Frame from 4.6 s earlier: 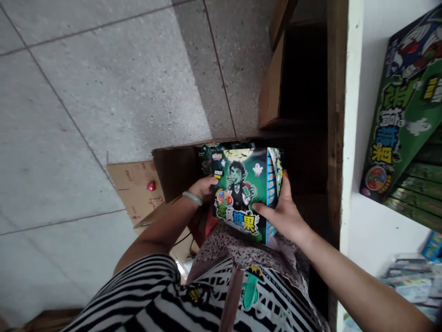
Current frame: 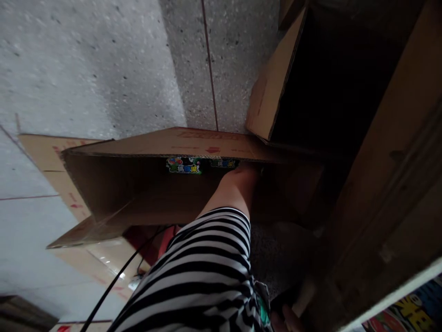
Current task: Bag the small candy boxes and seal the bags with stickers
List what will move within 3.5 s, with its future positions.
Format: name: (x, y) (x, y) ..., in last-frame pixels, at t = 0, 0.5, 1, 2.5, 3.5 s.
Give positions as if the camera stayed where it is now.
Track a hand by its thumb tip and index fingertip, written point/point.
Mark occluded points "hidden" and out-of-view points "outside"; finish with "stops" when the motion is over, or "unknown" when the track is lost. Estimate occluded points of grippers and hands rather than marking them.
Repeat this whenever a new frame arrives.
green cartoon candy display box: (413, 314) (413, 314) (413, 314) outside (217, 179)

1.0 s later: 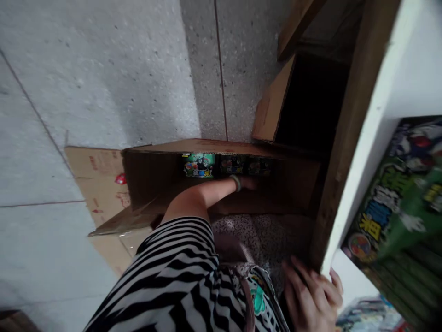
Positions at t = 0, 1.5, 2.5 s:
green cartoon candy display box: (401, 217) (384, 155) (229, 180)

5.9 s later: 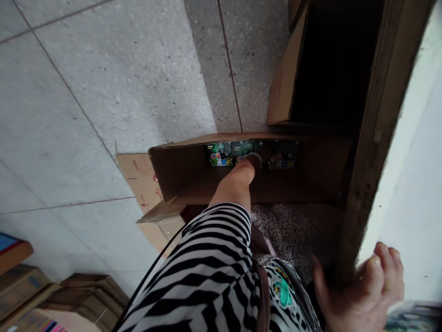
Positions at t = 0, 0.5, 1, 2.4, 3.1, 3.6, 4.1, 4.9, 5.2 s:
right hand: (311, 252)/(378, 262) (312, 251)/(379, 261) (318, 243)/(377, 235) (342, 323)/(338, 296) unknown

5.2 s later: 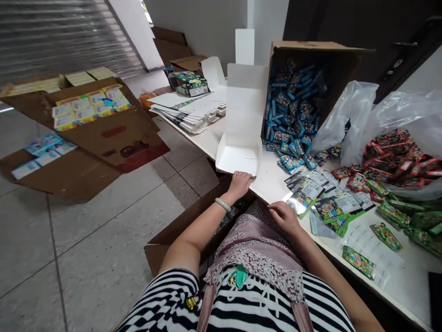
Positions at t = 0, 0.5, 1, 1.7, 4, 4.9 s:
empty green display box with white interior: (242, 129) (239, 136) (250, 128) (255, 129) (250, 154) (250, 154)
left hand: (249, 181)/(251, 179) (240, 188)/(245, 188) (245, 186)/(250, 187) (258, 185)/(260, 186) unknown
right hand: (271, 211)/(267, 211) (255, 138)/(260, 135) (270, 124)/(270, 129) (282, 146)/(283, 147) unknown

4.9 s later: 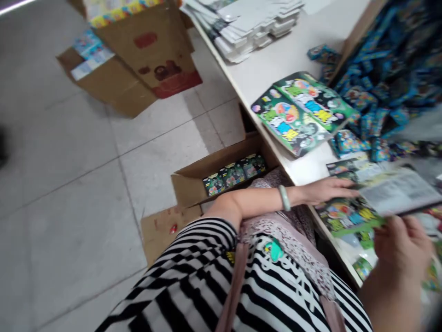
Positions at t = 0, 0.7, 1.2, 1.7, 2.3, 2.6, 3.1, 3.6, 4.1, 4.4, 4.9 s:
printed green and black candy bag: (390, 194) (332, 207) (327, 218) (337, 224) (340, 225) (341, 225) (331, 220) (336, 220) (365, 242) (354, 234) (346, 229)
left hand: (359, 198)/(371, 195) (336, 193)/(345, 169) (343, 185)/(334, 185) (359, 193)/(353, 186) (359, 194)/(349, 195) (349, 200)/(349, 198) (344, 196)/(343, 191) (354, 195)/(350, 188) (379, 219)/(367, 210) (376, 214)/(364, 209) (373, 216)/(363, 200)
right hand: (379, 212)/(385, 224) (345, 212)/(365, 199) (370, 209)/(361, 208) (377, 211)/(373, 207) (371, 208)/(367, 209) (366, 215)/(367, 216) (385, 233)/(388, 218) (410, 272)/(404, 266) (433, 254)/(419, 252) (383, 213)/(380, 215) (368, 206)/(374, 205)

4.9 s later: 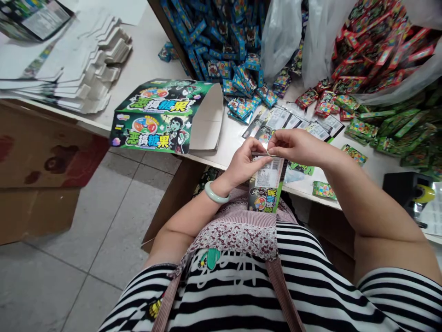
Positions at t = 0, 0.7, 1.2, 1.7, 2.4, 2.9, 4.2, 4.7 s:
printed green and black candy bag: (267, 184) (263, 139) (266, 146) (260, 144) (270, 149) (273, 151) (264, 146) (272, 152)
small green candy box: (354, 155) (351, 154) (334, 156) (286, 151) (302, 156) (304, 158) hidden hidden
small red candy box: (325, 103) (325, 103) (325, 103) (325, 103) (325, 103) (325, 103) (313, 132) (304, 154)
left hand: (274, 159)/(263, 151) (243, 135)/(237, 126) (254, 151)/(244, 135) (279, 159)/(273, 156) (260, 165)/(269, 132) (264, 168)/(269, 133) (260, 165)/(261, 130) (264, 172)/(273, 136)
right hand: (264, 154)/(270, 149) (350, 155)/(354, 151) (338, 149)/(331, 145) (278, 170)/(293, 140) (297, 167)/(294, 143) (292, 163)/(292, 139) (301, 149)/(308, 123) (299, 166)/(291, 142)

